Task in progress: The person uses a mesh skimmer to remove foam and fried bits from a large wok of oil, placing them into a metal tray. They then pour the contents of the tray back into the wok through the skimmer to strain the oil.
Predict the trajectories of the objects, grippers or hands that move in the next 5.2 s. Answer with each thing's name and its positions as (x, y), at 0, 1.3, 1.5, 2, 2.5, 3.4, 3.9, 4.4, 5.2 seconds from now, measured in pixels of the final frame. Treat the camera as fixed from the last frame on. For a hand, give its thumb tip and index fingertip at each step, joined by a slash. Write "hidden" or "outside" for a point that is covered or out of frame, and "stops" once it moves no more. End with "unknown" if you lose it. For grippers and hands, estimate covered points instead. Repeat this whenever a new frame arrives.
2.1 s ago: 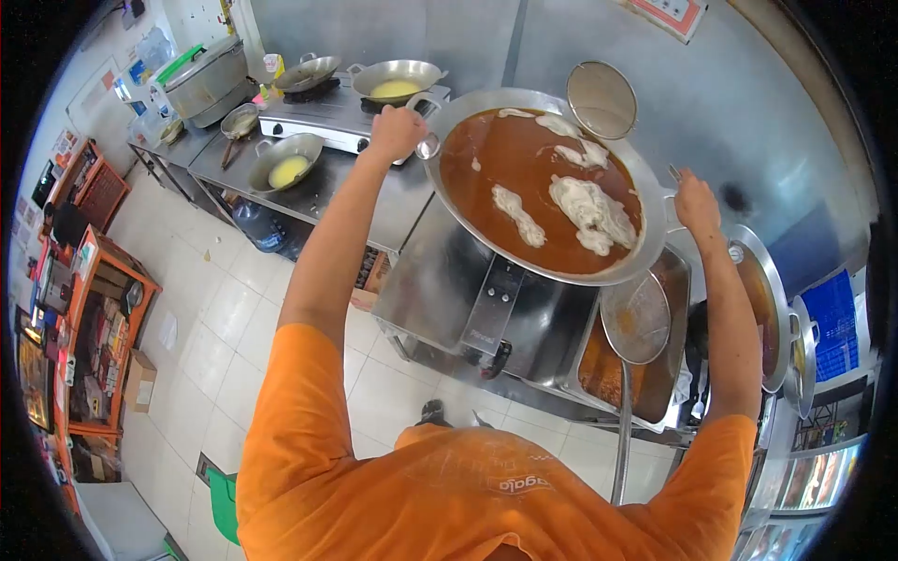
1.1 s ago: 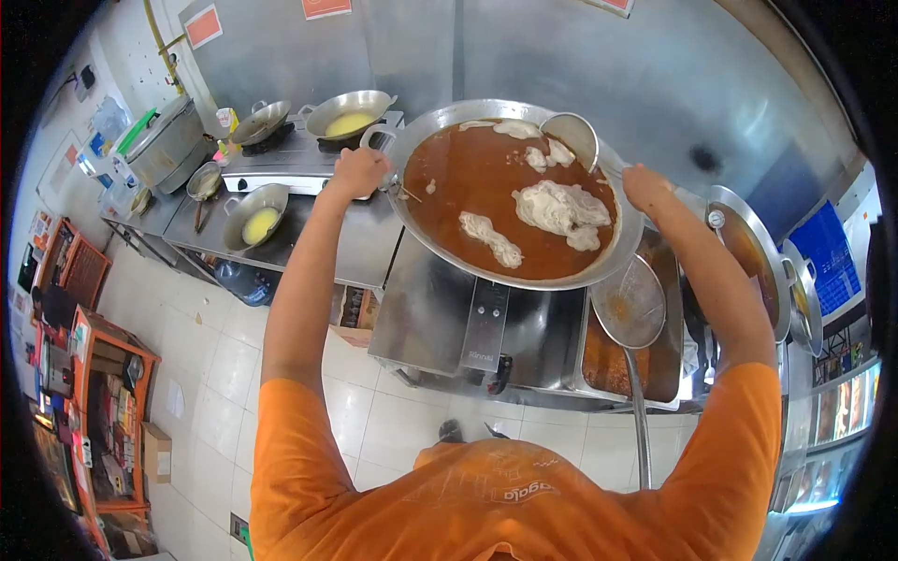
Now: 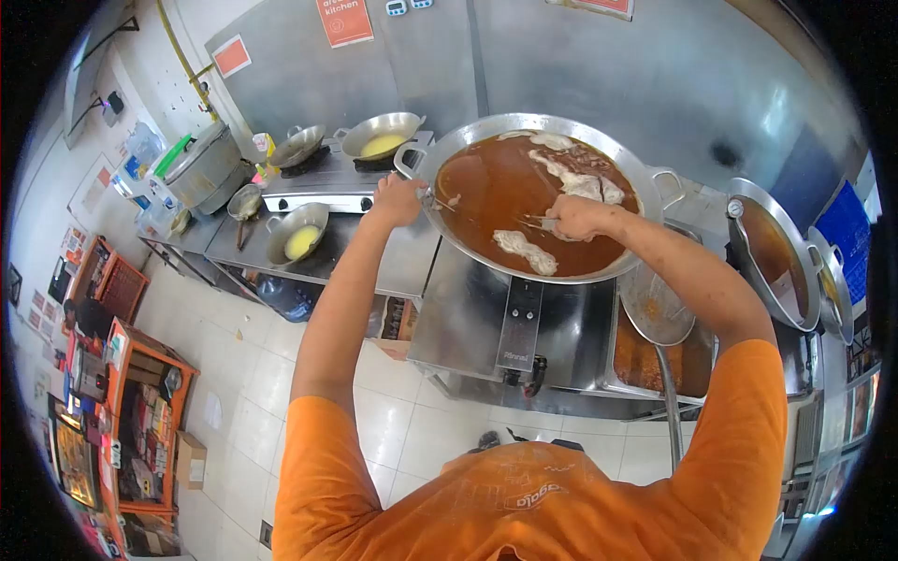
small fine-mesh skimmer with wire handle: (470, 189) (580, 116) (575, 133) (598, 187) (586, 228) (493, 235) (519, 216) (537, 186) (565, 137)
left hand: (412, 199)/(424, 188) (398, 466)/(399, 468) (422, 483)/(426, 486) (432, 436)/(434, 437) (434, 479)/(433, 481) (429, 483)/(427, 485) (429, 473)/(426, 473) (429, 474)/(424, 477) (430, 463)/(428, 469)
right hand: (562, 227)/(561, 229) (662, 149)/(656, 142) (662, 156)/(657, 149) (688, 210)/(677, 205) (664, 246)/(657, 245) (620, 272)/(603, 263) (636, 263)/(625, 258) (651, 234)/(659, 254) (679, 211)/(682, 219)

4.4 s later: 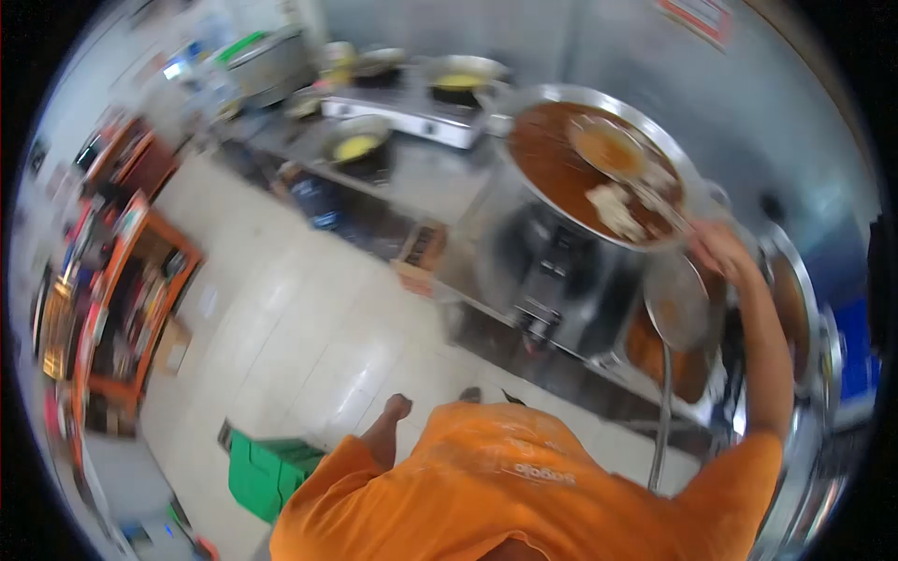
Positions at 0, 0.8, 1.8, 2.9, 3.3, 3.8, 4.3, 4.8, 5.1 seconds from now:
small fine-mesh skimmer with wire handle: (608, 147) (643, 115) (648, 134) (680, 146) (687, 176) (718, 206) (791, 239) (727, 288) (723, 290)
large wire strainer with thick steel handle: (676, 300) (676, 300) (676, 300) (676, 300) (676, 300) (684, 304) (690, 329) (694, 335) (696, 337)
left hand: (410, 406)/(404, 408) (416, 394)/(412, 399) (421, 393)/(418, 397) (448, 371)/(452, 370) (615, 386)/(612, 391) (679, 425)/(667, 427) (663, 445)/(653, 439) stops
right hand: (695, 224)/(698, 243) (724, 213)/(726, 220) (718, 224)/(716, 233) (730, 224)/(730, 238) (731, 243)/(728, 251) (736, 257)/(738, 269) (774, 348)/(780, 337) (734, 365)/(736, 356) (734, 368)/(736, 357)

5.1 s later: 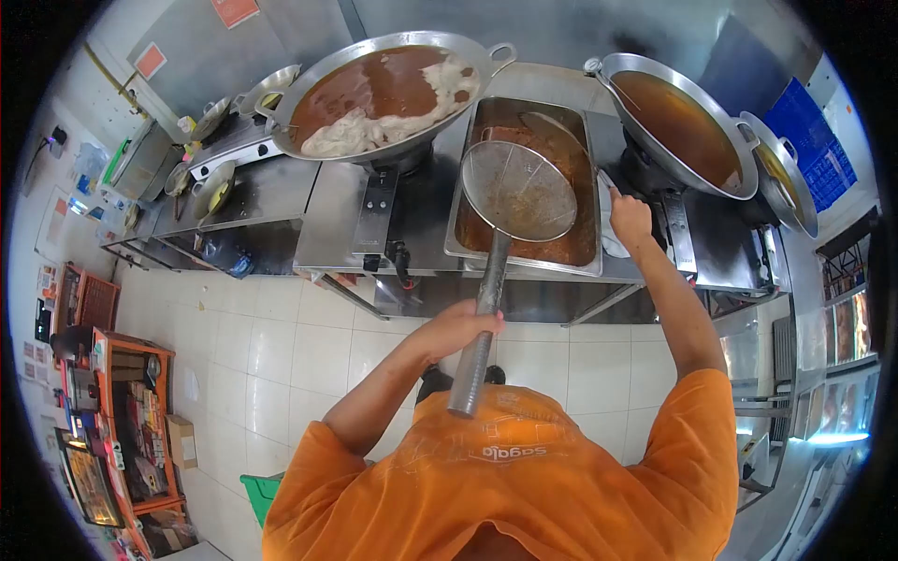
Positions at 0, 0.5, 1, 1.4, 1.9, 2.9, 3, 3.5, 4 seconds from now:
small fine-mesh skimmer with wire handle: (553, 133) (536, 145) (465, 6) (421, 20) (439, 54) (353, 117) (343, 119) (299, 118) (329, 90)
large wire strainer with thick steel handle: (519, 191) (520, 178) (512, 170) stops
left hand: (502, 320)/(501, 324) (536, 302)/(530, 301) (488, 305)/(491, 318) (365, 381)/(366, 386) (366, 377)/(363, 385) (372, 380)/(370, 382) (373, 378)/(371, 380) (373, 375)/(372, 378) (370, 384)/(370, 387)
right hand: (619, 206)/(616, 192) (600, 217)/(598, 223) (592, 85)/(587, 86) (511, 29)/(511, 26) (541, 40)/(532, 37) (458, 113)/(455, 122) (442, 117)/(441, 127) (372, 124)/(374, 130) (380, 94)/(385, 99)

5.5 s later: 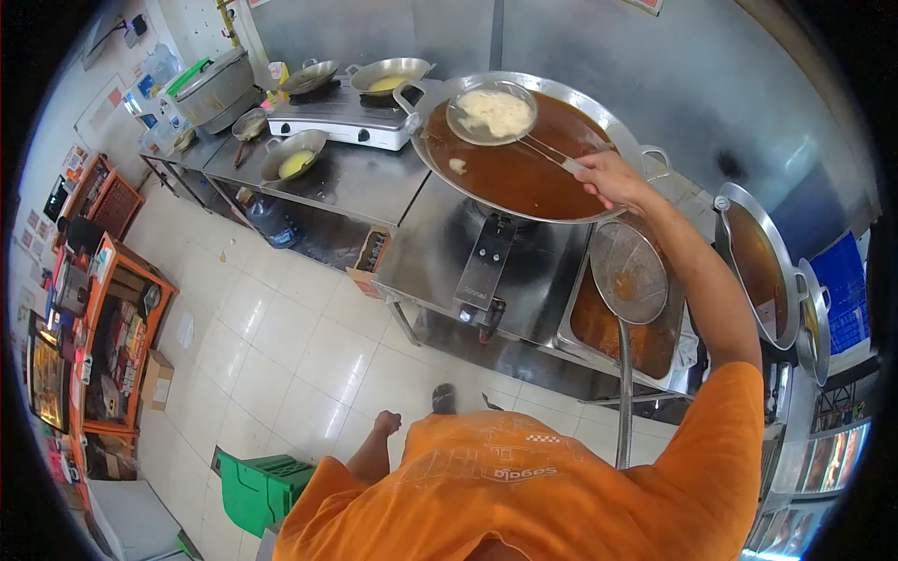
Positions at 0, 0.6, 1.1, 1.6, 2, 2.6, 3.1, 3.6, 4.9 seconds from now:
small fine-mesh skimmer with wire handle: (492, 112) (483, 159) (483, 123) (458, 117) (524, 72) (600, 144) (631, 148) (653, 155) (667, 248)
large wire strainer with thick steel handle: (629, 272) (629, 272) (629, 272) (629, 272) (629, 272) (629, 272) (629, 272) (633, 283) (639, 299)
left hand: (401, 423)/(398, 423) (399, 415)/(394, 415) (392, 421)/(392, 428) (395, 418)/(396, 425) (400, 417)/(401, 419) (554, 384)/(557, 382) (631, 407)/(615, 407) (642, 419)/(635, 411) (621, 442)/(613, 431)
right hand: (580, 175)/(572, 176) (569, 205)/(579, 219) (534, 167)/(541, 180) (521, 157)/(526, 163) (604, 152)/(607, 164) (669, 198)/(662, 201) (682, 209)/(680, 216) (690, 232)/(689, 242) (698, 344)/(700, 327)

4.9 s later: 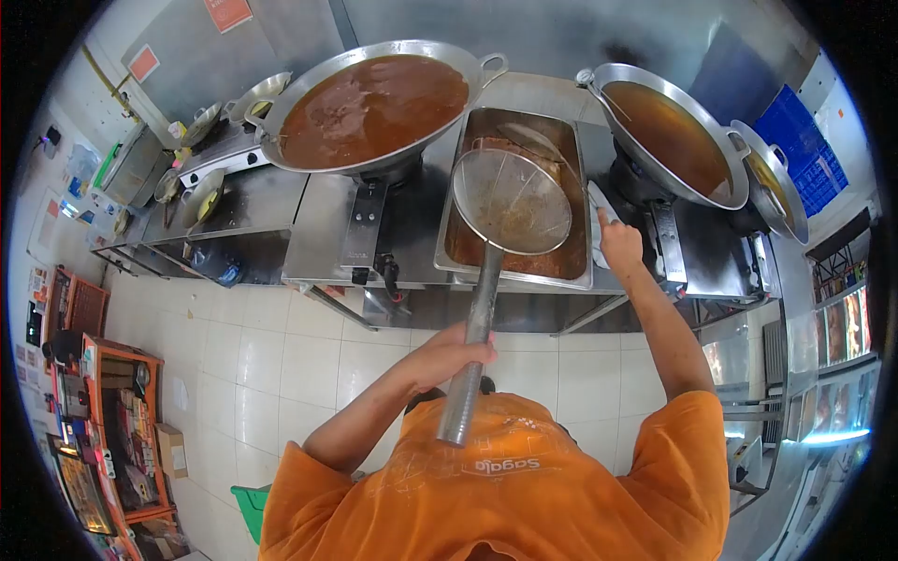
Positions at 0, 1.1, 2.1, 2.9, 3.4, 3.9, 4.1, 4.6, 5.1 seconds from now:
small fine-mesh skimmer with wire handle: (530, 142) (440, 19) (390, 50) (375, 77) (335, 146) (296, 155) (288, 136) (300, 102) (313, 30)
large wire strainer with thick steel handle: (512, 202) (511, 180) stops
left hand: (495, 353)/(493, 343) (503, 302)/(506, 309) (339, 391)/(338, 396) (354, 396)/(354, 398) (350, 398)/(352, 399) (347, 416)/(346, 420) (344, 401)/(342, 403) (335, 394)/(339, 400) (336, 395)/(333, 394)
right hand: (609, 228)/(606, 210) (586, 110)/(576, 112) (476, 25)/(464, 25) (469, 84)/(466, 88) (416, 120)/(418, 121) (383, 133)/(376, 135) (387, 131)/(380, 134) (397, 112)/(395, 117) (402, 76)/(403, 81)

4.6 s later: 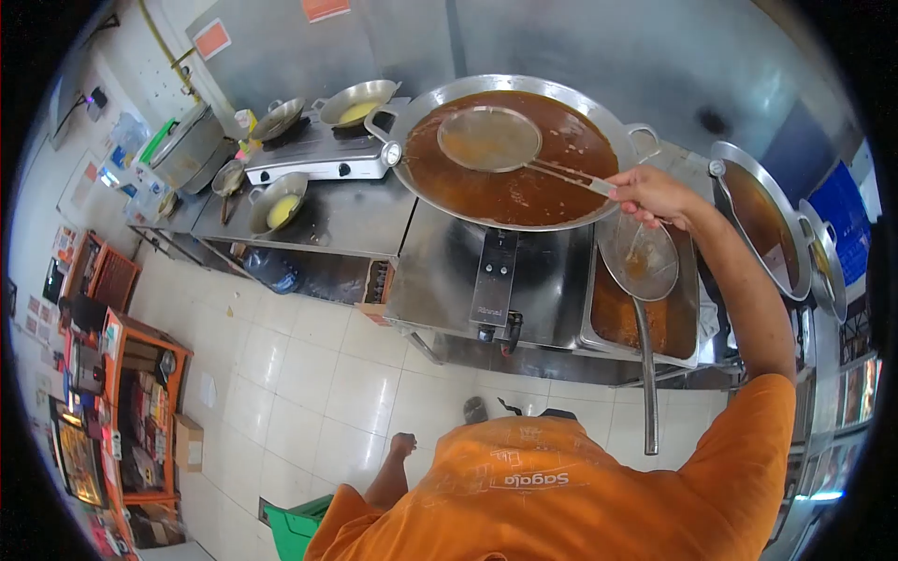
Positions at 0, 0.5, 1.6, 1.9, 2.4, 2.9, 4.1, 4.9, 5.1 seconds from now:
small fine-mesh skimmer with wire handle: (490, 139) (538, 62) (640, 137) (716, 149) (679, 213) (685, 228) (699, 260) (745, 222) (778, 187)
large wire strainer with thick steel handle: (638, 254) (638, 254) (638, 254) (642, 254) (648, 285) (648, 278) (651, 234) (702, 283) (709, 230)
left hand: (414, 436)/(418, 443) (411, 435)/(407, 433) (637, 377)/(624, 385) (665, 390)/(654, 381) (662, 426)/(651, 416) (659, 428)/(652, 423) (656, 412)/(640, 396) (700, 494)/(686, 481) (705, 500)/(695, 475)
right hand: (615, 195)/(602, 195) (640, 166)/(632, 167) (687, 214)/(683, 218) (740, 269)/(743, 254) (718, 303)/(718, 286) (719, 305)/(717, 289) (694, 360)/(698, 338) (767, 384)/(756, 364) (787, 379)/(774, 359)

